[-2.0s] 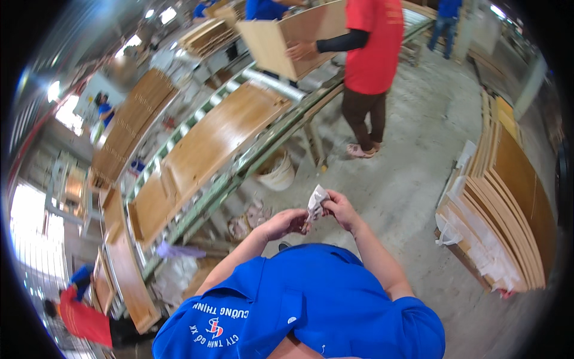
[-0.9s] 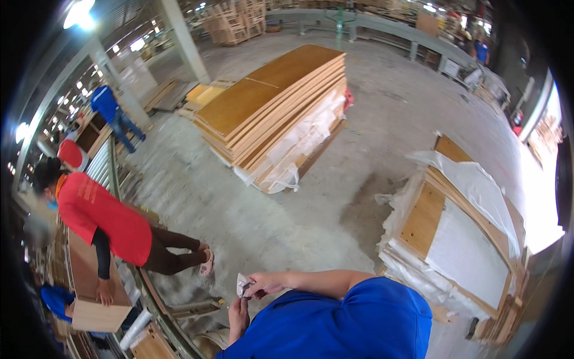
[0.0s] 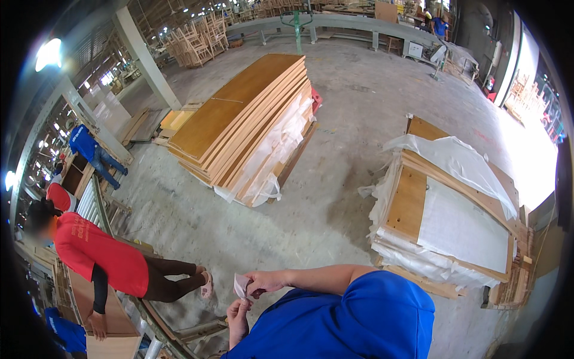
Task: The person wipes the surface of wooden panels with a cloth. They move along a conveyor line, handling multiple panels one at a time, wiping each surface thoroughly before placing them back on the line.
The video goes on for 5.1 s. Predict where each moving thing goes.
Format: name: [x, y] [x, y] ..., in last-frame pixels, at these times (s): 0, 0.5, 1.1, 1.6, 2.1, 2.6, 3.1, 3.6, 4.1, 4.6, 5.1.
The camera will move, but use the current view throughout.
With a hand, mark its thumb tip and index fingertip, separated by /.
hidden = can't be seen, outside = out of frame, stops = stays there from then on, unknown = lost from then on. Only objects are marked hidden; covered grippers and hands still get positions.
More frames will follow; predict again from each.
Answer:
small white glue pouch: [242, 286] [244, 282] [241, 292] [237, 297] [242, 298] [245, 302] [245, 303] [243, 307] [241, 312] [237, 309] [227, 316]
left hand: [245, 301]/[251, 305] [250, 291]/[258, 295] [247, 303]/[258, 295] [255, 310]/[255, 309] [259, 307]/[256, 310] [260, 308]/[261, 304] [257, 312]/[261, 311] [253, 314]/[259, 316] [251, 313]/[256, 311] [245, 307]/[247, 304] [237, 313]/[241, 315]
right hand: [247, 295]/[242, 293] [251, 290]/[247, 290] [249, 293]/[241, 295] [245, 298]/[234, 303] [249, 300]/[240, 304] [251, 303]/[245, 305] [252, 306]/[247, 307] [252, 309]/[243, 311] [247, 309]/[233, 314] [242, 301]/[232, 305] [239, 316]/[219, 308]

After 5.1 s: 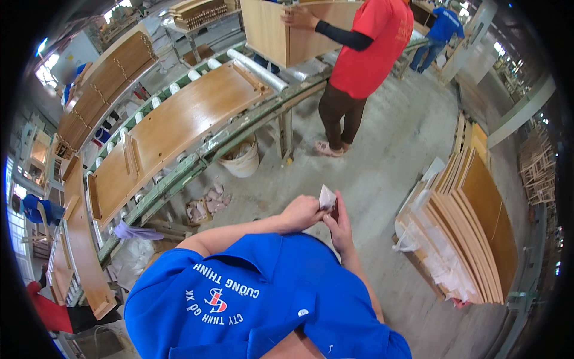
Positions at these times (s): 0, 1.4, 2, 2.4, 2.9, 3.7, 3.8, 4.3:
small white glue pouch: [326, 199] [337, 215] [376, 205] [456, 228] [347, 220] [337, 265] [335, 277] [377, 289]
left hand: [327, 213]/[321, 212] [253, 237]/[249, 235] [260, 233]/[258, 232] [249, 234]/[244, 232] [255, 232]/[252, 230] [249, 235]/[250, 233] [251, 237]/[251, 236] [277, 238]/[273, 238]
right hand: [326, 217]/[336, 192] [337, 220]/[333, 208] [384, 201]/[376, 199] [462, 223]/[456, 221] [349, 221]/[348, 213] [346, 267]/[338, 259] [345, 277]/[336, 268] [378, 289]/[377, 282]

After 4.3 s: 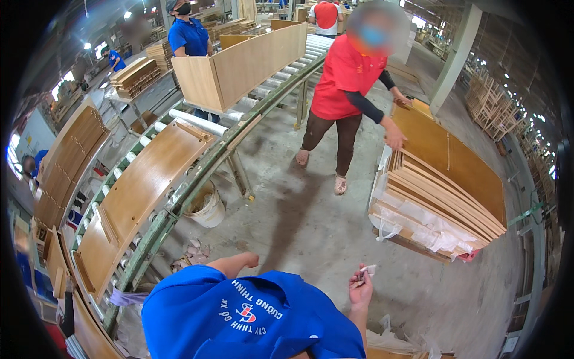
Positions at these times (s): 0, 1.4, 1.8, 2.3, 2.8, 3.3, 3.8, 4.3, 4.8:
small white glue pouch: [367, 273] [421, 271] [439, 267] [461, 260] [465, 261] [472, 246] [474, 212] [454, 167] [415, 130]
crumpled white wrapping sheet: hidden hidden [460, 156] [460, 156] [460, 156] [456, 153] [451, 127] hidden hidden
left hand: [258, 266]/[253, 267] [353, 239]/[349, 238] [377, 227]/[372, 227] [399, 243]/[393, 243] [450, 209]/[447, 209] [453, 165]/[452, 162] [447, 141]/[444, 135] [405, 207]/[399, 202] [393, 245]/[388, 249]
right hand: [368, 272]/[364, 267] [425, 271]/[423, 267] [444, 268]/[441, 262] [462, 259]/[461, 258] [469, 259]/[467, 255] [475, 245]/[473, 243] [476, 210]/[472, 208] [456, 164]/[452, 164] [415, 125]/[412, 126]

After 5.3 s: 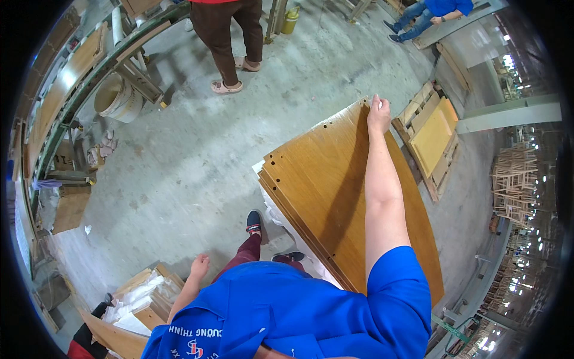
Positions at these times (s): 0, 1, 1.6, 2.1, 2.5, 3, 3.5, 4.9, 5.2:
small white glue pouch: [373, 104] [369, 107] [347, 122] [337, 127] [354, 124] [341, 125] [367, 110] [326, 138] [304, 152]
left hand: [209, 255]/[209, 254] [213, 243]/[214, 244] [219, 241]/[220, 241] [220, 240]/[221, 241] [221, 242]/[222, 242] [223, 238]/[224, 238] [220, 239]/[220, 240] [221, 240]/[222, 241] [224, 241]/[225, 242]
right hand: [377, 94]/[379, 101] [372, 97]/[375, 104] [349, 112]/[353, 117] [338, 119]/[344, 122] [357, 117]/[357, 118] [342, 120]/[346, 121] [370, 101]/[373, 105] [328, 131]/[332, 132] [305, 146]/[309, 145]

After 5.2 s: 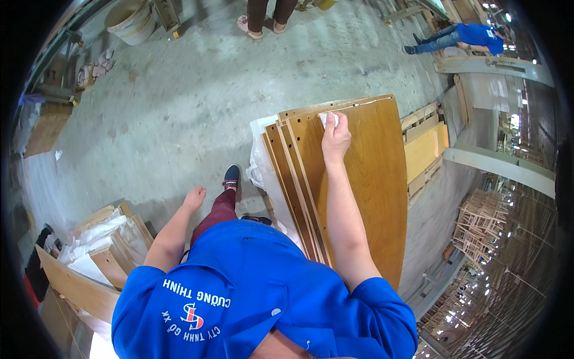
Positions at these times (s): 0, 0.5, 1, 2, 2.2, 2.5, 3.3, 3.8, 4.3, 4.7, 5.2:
small white glue pouch: [327, 119] [310, 125] [307, 128] [318, 167] [322, 188] [329, 214] [331, 231] [336, 256] [340, 279] [338, 278] [342, 294]
left hand: [206, 188]/[205, 190] [204, 190]/[204, 190] [204, 190]/[203, 192] [206, 185]/[205, 185] [212, 188]/[211, 188] [221, 194]/[219, 194] [224, 197]/[222, 196] [239, 201]/[236, 199] [251, 203]/[248, 200] [253, 204]/[249, 202] [263, 217]/[259, 213]
right hand: [332, 114]/[334, 115] [313, 120]/[317, 120] [308, 122]/[312, 122] [319, 162]/[320, 162] [324, 183]/[325, 183] [331, 210]/[330, 210] [331, 229]/[331, 230] [337, 254]/[336, 255] [343, 275]/[340, 277] [342, 275]/[339, 276] [346, 293]/[343, 292]

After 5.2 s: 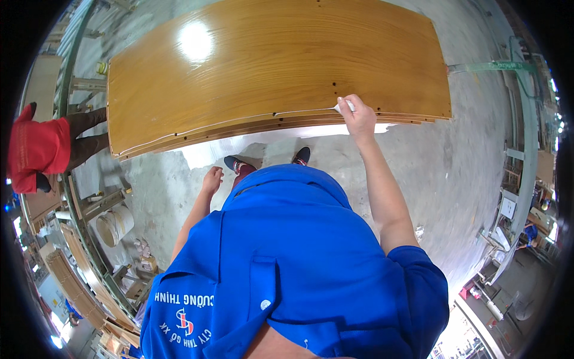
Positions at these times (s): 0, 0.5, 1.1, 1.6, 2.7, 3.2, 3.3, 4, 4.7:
small white glue pouch: [344, 107] [388, 110] [412, 111] [445, 117] [470, 116] [452, 40] [437, 31] [430, 23] [442, 55]
left hand: [221, 168]/[223, 168] [237, 163]/[238, 163] [241, 166]/[241, 166] [245, 165]/[244, 164] [244, 155]/[245, 156] [282, 157]/[280, 157] [287, 169]/[284, 169] [293, 175]/[290, 176] [290, 168]/[288, 168]
right hand: [340, 100]/[345, 103] [386, 103]/[389, 106] [414, 103]/[416, 107] [449, 110]/[450, 113] [474, 115]/[468, 106] [458, 37]/[453, 37] [441, 25]/[438, 29] [432, 17]/[432, 21] [445, 49]/[444, 52]

